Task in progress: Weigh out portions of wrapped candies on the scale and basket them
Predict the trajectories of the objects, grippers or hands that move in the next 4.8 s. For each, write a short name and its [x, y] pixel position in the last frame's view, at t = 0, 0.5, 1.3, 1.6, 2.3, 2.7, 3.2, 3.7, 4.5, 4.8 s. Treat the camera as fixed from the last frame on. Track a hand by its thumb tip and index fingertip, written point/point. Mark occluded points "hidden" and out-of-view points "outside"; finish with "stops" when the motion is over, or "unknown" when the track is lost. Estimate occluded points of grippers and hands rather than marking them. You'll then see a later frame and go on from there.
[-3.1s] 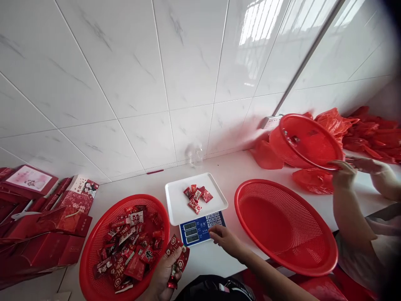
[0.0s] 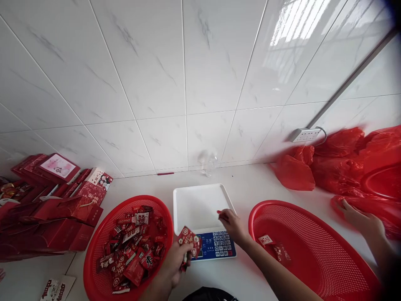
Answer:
square red patterned candy packet: [189, 241] [203, 206] stops
small dark red wrapped candies: [185, 263] [188, 225] hidden hidden hidden hidden hidden hidden hidden hidden
red candy packet with gold ends: hidden hidden hidden hidden hidden hidden hidden [165, 217] [214, 218] [214, 218]
left hand: [194, 243]/[192, 247] [196, 228]/[187, 213] [157, 248]/[154, 240] [155, 245]/[155, 236] [163, 242]/[159, 224] [155, 234]/[158, 228] [165, 240]/[166, 235] [170, 218]/[171, 213] [195, 202]/[195, 199] [199, 204]/[199, 200]
right hand: [221, 217]/[219, 216] [261, 237]/[259, 228] [204, 267]/[200, 257] [208, 274]/[204, 263] [208, 270]/[204, 257] [213, 271]/[208, 258] [214, 272]/[208, 259] [211, 265]/[205, 253] [222, 271]/[216, 258] [222, 273]/[216, 259]

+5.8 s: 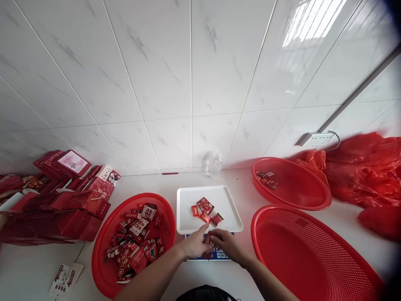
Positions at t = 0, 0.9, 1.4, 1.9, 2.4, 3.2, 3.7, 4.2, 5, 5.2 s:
square red patterned candy packet: [206, 206] [206, 206] [206, 206] [206, 206] [206, 206] [206, 206] [203, 204] [203, 204] [271, 233] [297, 264]
bright red wrapped candies: [199, 213] [199, 213] [199, 213] [199, 213] [199, 213] [199, 213] [196, 209] [196, 207] [266, 232] hidden
red candy packet with cartoon print: [209, 240] [202, 222] [201, 222] [201, 222] [201, 222] [201, 222] [198, 221] hidden hidden hidden
left hand: [217, 247]/[210, 225] [207, 242]/[208, 227] [167, 234]/[167, 224] [159, 250]/[155, 237] [157, 248]/[158, 237] [171, 242]/[170, 234] [174, 247]/[170, 235] stops
right hand: [210, 234]/[207, 236] [262, 187]/[285, 166] [221, 225]/[216, 220] [244, 163]/[265, 145] [222, 237]/[212, 223] [247, 232]/[252, 221] [194, 224]/[195, 205] [197, 212]/[196, 209] [267, 227]/[268, 226] [253, 224]/[252, 216]

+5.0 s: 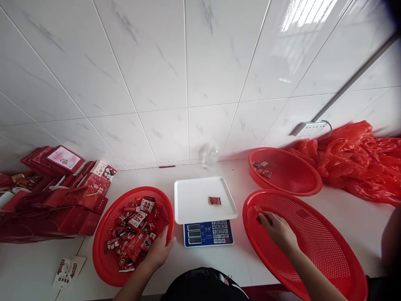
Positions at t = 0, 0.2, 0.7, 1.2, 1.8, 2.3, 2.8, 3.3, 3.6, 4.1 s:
square red patterned candy packet: [264, 219] [288, 245] stops
left hand: [174, 237]/[169, 225] [175, 238]/[169, 226] [168, 240]/[166, 232] [157, 242]/[151, 226] [151, 237]/[144, 224] [146, 231]/[147, 229] [150, 243]/[152, 234] [153, 232]/[151, 229] [142, 255]/[141, 236] [145, 227]/[144, 225]
right hand: [261, 214]/[261, 213] [247, 212]/[247, 204] [218, 204]/[213, 200] [255, 221]/[257, 210] [227, 221]/[226, 214] [225, 225]/[222, 220] [223, 228]/[220, 224] [222, 229]/[218, 226] stops

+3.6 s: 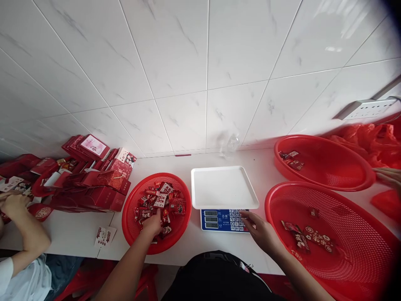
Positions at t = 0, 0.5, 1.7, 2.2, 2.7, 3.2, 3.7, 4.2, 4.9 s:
red and white candy packet: hidden hidden [212, 204] [222, 178] stops
large dark red candy packet: hidden hidden hidden [209, 209] [224, 196] stops
dark red candy packet with white print: hidden hidden hidden [202, 213] [201, 204] [213, 187] stops
small red wrapped candy: hidden hidden hidden hidden hidden [205, 194] [213, 208] [217, 183] hidden
left hand: [163, 232]/[161, 216] [165, 208]/[163, 207] [205, 214]/[203, 209] [208, 220]/[205, 214] [210, 197]/[206, 201] [211, 189]/[205, 178] [217, 199]/[210, 191] [227, 197]/[228, 187] [234, 195]/[233, 180]
right hand: [242, 218]/[238, 215] [242, 219]/[237, 215] [219, 206]/[218, 207] [220, 204]/[217, 202] [230, 197]/[228, 197] [237, 192]/[238, 186] [226, 221]/[223, 217] [241, 229]/[237, 225] [239, 228]/[234, 224]

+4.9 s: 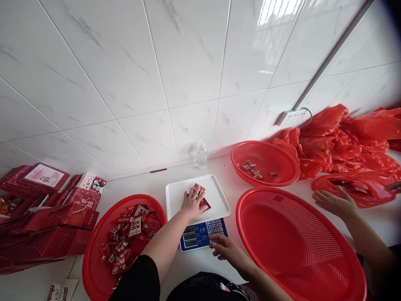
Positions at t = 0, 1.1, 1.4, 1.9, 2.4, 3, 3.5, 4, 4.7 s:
small orange-red wrapped candy: hidden hidden hidden hidden hidden [150, 237] [207, 218] [201, 196] [201, 196]
left hand: [207, 207]/[205, 191] [146, 258]/[146, 247] [140, 262]/[143, 252] [140, 244]/[143, 232] [144, 243]/[146, 248] [152, 235]/[156, 235] [195, 244]/[200, 236] [167, 247]/[169, 240] [164, 246]/[164, 223]
right hand: [211, 243]/[209, 240] [204, 251]/[202, 247] [202, 258]/[202, 254] [188, 271]/[189, 265] [193, 273]/[193, 266] [196, 258]/[194, 250] [205, 220]/[204, 215] [203, 208]/[202, 202] [204, 216]/[199, 211]

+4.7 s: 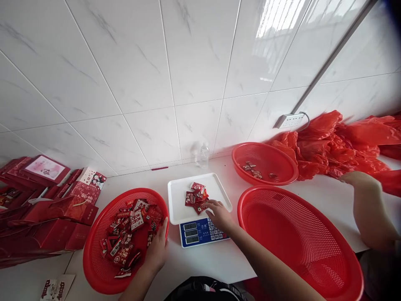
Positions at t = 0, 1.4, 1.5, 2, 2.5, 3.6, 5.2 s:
large dark red candy packet: [201, 206] [201, 206] [201, 206] [204, 207] [199, 204] [262, 238] hidden
small orange-red wrapped candy: [204, 193] [204, 193] [204, 193] [204, 193] [204, 193] [205, 191] [266, 214]
right hand: [207, 211]/[202, 207] [210, 213]/[206, 207] [211, 213]/[207, 207] [205, 217]/[202, 208] [205, 209]/[202, 204] [198, 205]/[201, 192] [187, 197]/[191, 185]

